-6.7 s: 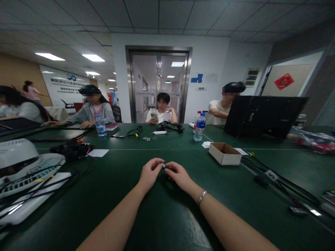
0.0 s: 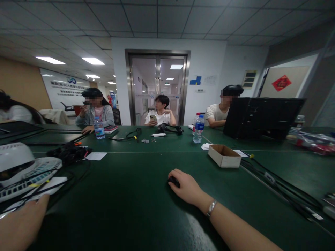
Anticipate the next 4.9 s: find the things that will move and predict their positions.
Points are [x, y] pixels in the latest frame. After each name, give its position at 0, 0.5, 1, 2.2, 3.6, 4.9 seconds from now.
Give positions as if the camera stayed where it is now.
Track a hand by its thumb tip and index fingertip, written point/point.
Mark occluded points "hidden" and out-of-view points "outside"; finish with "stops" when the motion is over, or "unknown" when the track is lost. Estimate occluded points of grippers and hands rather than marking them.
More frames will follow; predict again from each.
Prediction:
black plastic piece: [174, 181] [174, 181] [173, 181] [161, 182] [169, 182] [172, 179]
small silver metal piece: hidden hidden hidden [176, 189] [159, 171] [163, 177]
right hand: [171, 184]/[170, 181] [171, 184]/[169, 181] [171, 185]/[167, 175] [180, 196]/[176, 188] [165, 188]/[164, 177] [167, 182]/[166, 177]

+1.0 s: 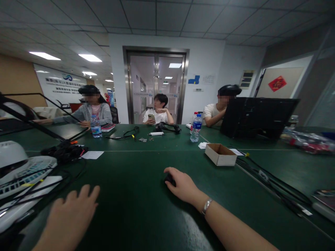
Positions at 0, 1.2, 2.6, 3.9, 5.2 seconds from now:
black plastic piece: [170, 179] [157, 181] [166, 180] [168, 177] [169, 177]
small silver metal piece: hidden [173, 187] [156, 170] [160, 175] [160, 174]
left hand: [95, 202]/[103, 193] [160, 182]/[161, 178] [158, 173]/[157, 165] [160, 175]/[160, 171] [160, 175]/[157, 167]
right hand: [168, 183]/[164, 173] [177, 194]/[173, 186] [161, 187]/[161, 175] [164, 180]/[163, 176] [164, 180]/[163, 176]

